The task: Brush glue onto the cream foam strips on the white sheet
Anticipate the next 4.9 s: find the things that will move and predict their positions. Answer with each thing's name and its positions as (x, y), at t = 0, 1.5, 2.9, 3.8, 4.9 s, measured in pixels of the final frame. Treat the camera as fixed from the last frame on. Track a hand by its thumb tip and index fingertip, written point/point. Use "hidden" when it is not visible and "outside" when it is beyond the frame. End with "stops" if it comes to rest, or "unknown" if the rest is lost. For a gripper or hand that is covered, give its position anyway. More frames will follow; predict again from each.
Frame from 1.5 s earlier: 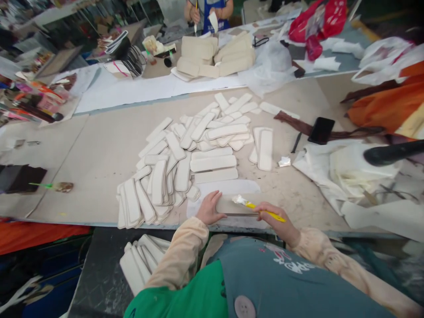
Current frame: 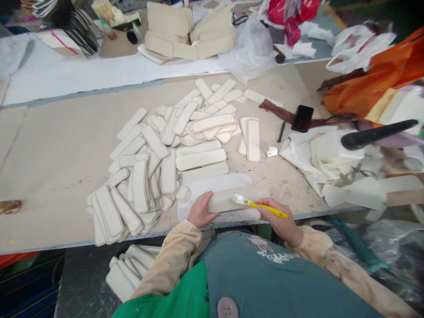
yellow-handled glue brush: (261, 207) (252, 203) (297, 202) (299, 211) (284, 196)
cream foam strip: (205, 172) (205, 172) (205, 172) (214, 168) (242, 204)
left hand: (218, 214)/(214, 193) (217, 213)/(214, 194) (199, 181)/(200, 172) (205, 175)/(206, 175) (213, 206)/(208, 202)
right hand: (259, 208)/(255, 205) (252, 204)/(248, 202) (291, 204)/(288, 196) (291, 214)/(289, 205) (274, 203)/(278, 201)

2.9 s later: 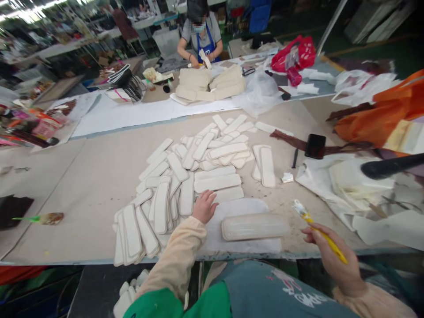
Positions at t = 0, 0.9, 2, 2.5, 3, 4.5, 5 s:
yellow-handled glue brush: (322, 234) (326, 245) (306, 227) (298, 221) (295, 220) (297, 223) (309, 225)
cream foam strip: (227, 194) (232, 191) (264, 233) (260, 227) (258, 227) (261, 227) (274, 229)
beige backing strip: (254, 226) (254, 226) (254, 226) (254, 226) (254, 226) (262, 230) (274, 233)
left hand: (217, 204)/(218, 195) (223, 199)/(223, 198) (232, 231)/(225, 227) (230, 226)/(225, 219) (230, 226)/(226, 221) (230, 226)/(228, 219) (247, 232)/(240, 229)
right hand: (316, 235)/(311, 226) (317, 248)/(314, 237) (296, 233)/(301, 231) (288, 224)/(293, 226) (286, 224)/(289, 226) (290, 229)/(292, 225) (297, 233)/(304, 229)

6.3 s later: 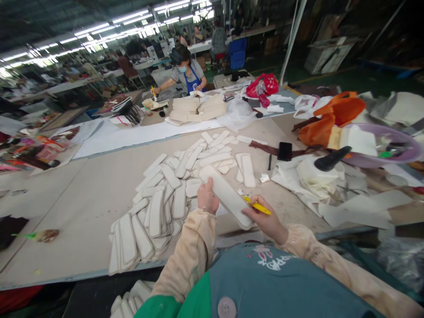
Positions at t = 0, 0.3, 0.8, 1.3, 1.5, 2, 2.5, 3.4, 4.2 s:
yellow-handled glue brush: (256, 205) (255, 205) (259, 205) (262, 207) (263, 206) (263, 208) (259, 209) (271, 203) (317, 225)
cream foam strip: (227, 196) (229, 198) (223, 192) (227, 195) (227, 194) (231, 195) (230, 197) (244, 195) (247, 167)
left hand: (212, 176)/(211, 176) (212, 176)/(213, 177) (206, 175)/(206, 175) (210, 176)/(212, 176) (212, 175)/(213, 175) (218, 171)/(219, 172) (218, 170)/(217, 172) (250, 186)/(247, 184) unknown
right hand: (245, 210)/(252, 206) (246, 212)/(252, 208) (253, 207)/(257, 207) (252, 214)/(259, 211) (253, 214)/(259, 211) (253, 214)/(260, 212) (248, 216)/(254, 214) (260, 208)/(267, 206) (307, 229)/(310, 227)

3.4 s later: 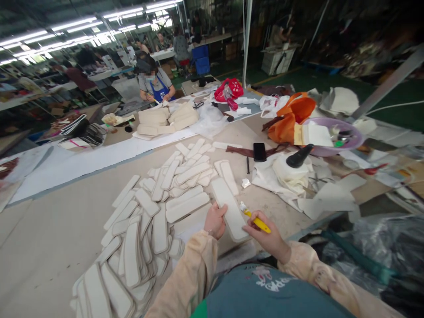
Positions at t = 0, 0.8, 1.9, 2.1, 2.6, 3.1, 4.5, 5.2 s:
yellow-handled glue brush: (256, 220) (302, 231) (219, 246) (220, 244) (259, 228) (223, 250) (220, 254) (222, 246)
cream foam strip: (229, 208) (227, 176) stops
right hand: (246, 228)/(252, 224) (294, 238)/(296, 235) (217, 247)/(217, 250) (217, 244)/(218, 248) (255, 228)/(255, 230) (223, 251)/(221, 253) (219, 258)/(216, 259) (222, 247)/(220, 249)

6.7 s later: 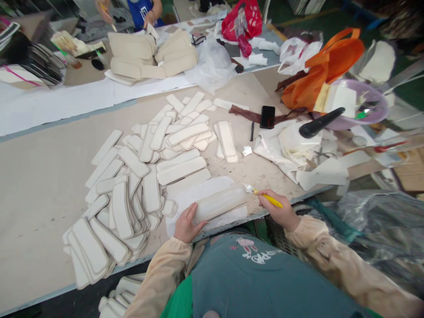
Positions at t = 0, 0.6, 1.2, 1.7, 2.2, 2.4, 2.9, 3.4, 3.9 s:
yellow-handled glue brush: (264, 196) (245, 206) (249, 206) (267, 205) (268, 200) (271, 189) (275, 200) (255, 192) (253, 192)
cream foam strip: (189, 182) (189, 182) (189, 182) (189, 182) (192, 180) (207, 186) (240, 218) (225, 204) (221, 204)
left hand: (204, 221)/(198, 204) (204, 222)/(198, 204) (206, 225)/(197, 204) (182, 196)/(181, 186) (181, 190)/(180, 187) (192, 199)/(190, 194) (216, 232)/(211, 226) (199, 213)/(193, 210) (192, 213)/(188, 209)
right hand: (260, 199)/(257, 196) (242, 211)/(237, 206) (245, 209)/(242, 206) (261, 206)/(259, 200) (263, 204)/(261, 196) (263, 198)/(264, 191) (264, 205)/(271, 202) (249, 198)/(253, 197) (246, 199)/(250, 197)

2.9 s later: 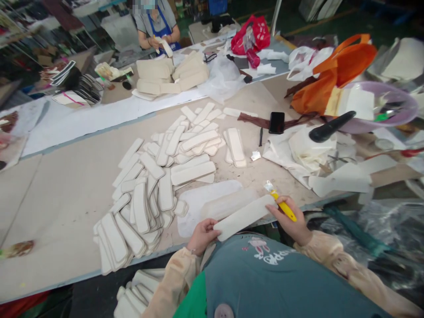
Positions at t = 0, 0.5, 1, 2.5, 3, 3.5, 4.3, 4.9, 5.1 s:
yellow-handled glue brush: (282, 202) (262, 194) (261, 195) (260, 192) (261, 190) (261, 190) (267, 188) (262, 184) (262, 184)
cream foam strip: (244, 216) (231, 204) (228, 204) (229, 203) (230, 202) (230, 202) (235, 202) (240, 183) (241, 185)
left hand: (222, 230)/(218, 225) (208, 213)/(202, 210) (201, 213)/(198, 209) (211, 218)/(204, 208) (211, 218)/(205, 207) (211, 218)/(205, 207) (213, 210)/(208, 210) (222, 164)/(219, 162) (223, 163)/(220, 159)
right hand: (270, 207)/(277, 204) (256, 201)/(260, 199) (254, 201)/(257, 200) (255, 198)/(258, 197) (256, 196)/(258, 195) (256, 195)/(257, 193) (258, 198)/(262, 190) (250, 193)/(259, 185) (249, 190)/(257, 185)

